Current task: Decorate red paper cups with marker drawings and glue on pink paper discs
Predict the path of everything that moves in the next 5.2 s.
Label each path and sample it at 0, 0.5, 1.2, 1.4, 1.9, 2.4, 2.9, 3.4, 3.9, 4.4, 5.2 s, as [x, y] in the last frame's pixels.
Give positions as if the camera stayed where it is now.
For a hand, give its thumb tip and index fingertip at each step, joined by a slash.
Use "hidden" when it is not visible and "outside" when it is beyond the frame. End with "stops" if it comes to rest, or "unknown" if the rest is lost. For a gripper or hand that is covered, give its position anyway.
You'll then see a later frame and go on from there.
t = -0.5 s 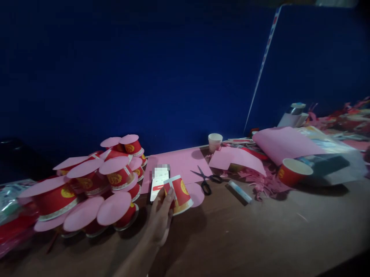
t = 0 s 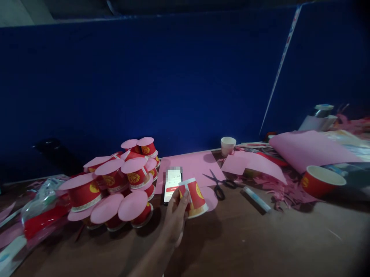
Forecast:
red paper cup with gold emblem: [194, 198] [191, 194] [191, 191] [192, 193] [187, 191] [187, 189] [186, 189] [190, 191] stops
white marker pen: hidden [264, 236] [215, 193] [215, 194] [215, 193] [221, 202] [217, 213] [220, 208] [221, 205] [224, 210] [229, 198]
left hand: [191, 192]/[188, 189] [187, 190]/[185, 185] [189, 189]/[190, 183] [192, 192]/[188, 182] [188, 191]/[186, 185] [184, 188]/[190, 185] [179, 187]/[187, 183] [186, 190]/[189, 185] [187, 193]/[188, 182] [186, 194]/[188, 181] [188, 191]/[189, 180]

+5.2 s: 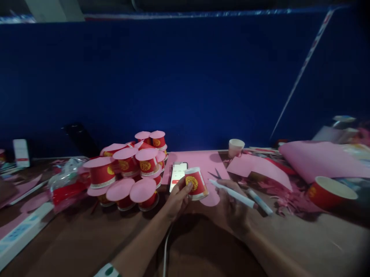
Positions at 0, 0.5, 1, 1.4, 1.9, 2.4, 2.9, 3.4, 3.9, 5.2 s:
white marker pen: [232, 193] [232, 191] [226, 192] [227, 192] [226, 194] [225, 193] [224, 192] [226, 191] [225, 192] [226, 177]
left hand: [194, 183]/[194, 174] [193, 183]/[194, 180] [198, 185]/[200, 180] [199, 185]/[200, 181] [198, 186]/[200, 182] [199, 186]/[201, 179] [198, 185]/[199, 179] [200, 187]/[201, 178] [199, 186]/[200, 178] [193, 184]/[196, 177]
right hand: [221, 189]/[217, 186] [222, 188]/[220, 189] [218, 190]/[215, 189] [218, 191]/[215, 188] [217, 192]/[213, 190] [216, 191]/[212, 189] [216, 190]/[213, 191] [218, 189]/[214, 189] [216, 190]/[212, 189] [223, 174]/[220, 180]

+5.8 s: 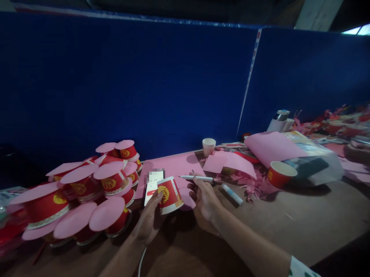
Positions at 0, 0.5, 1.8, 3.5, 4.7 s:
white marker pen: [197, 178] [195, 195] hidden hidden [195, 194]
right hand: [194, 178]/[193, 175] [186, 196]/[183, 194] unknown

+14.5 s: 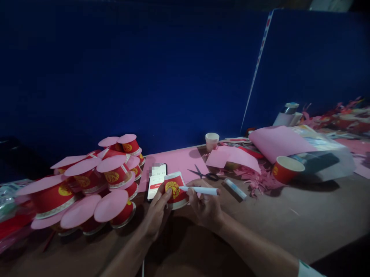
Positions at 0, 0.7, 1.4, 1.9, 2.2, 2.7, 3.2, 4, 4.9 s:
red paper cup with gold emblem: [176, 190] [175, 190] [164, 189] [166, 188] [165, 189] [162, 187] [161, 187] [162, 185] [125, 234]
white marker pen: hidden [202, 187] [201, 178] [199, 180] [199, 182] [195, 184] [189, 188] [192, 187] [195, 183]
left hand: [172, 188]/[172, 177] [171, 188]/[170, 178] [154, 183]/[166, 178] [155, 183]/[168, 179] [154, 183]/[168, 179] [152, 182]/[170, 179] [153, 182]/[170, 180] [154, 183]/[169, 180] [116, 236]/[135, 217]

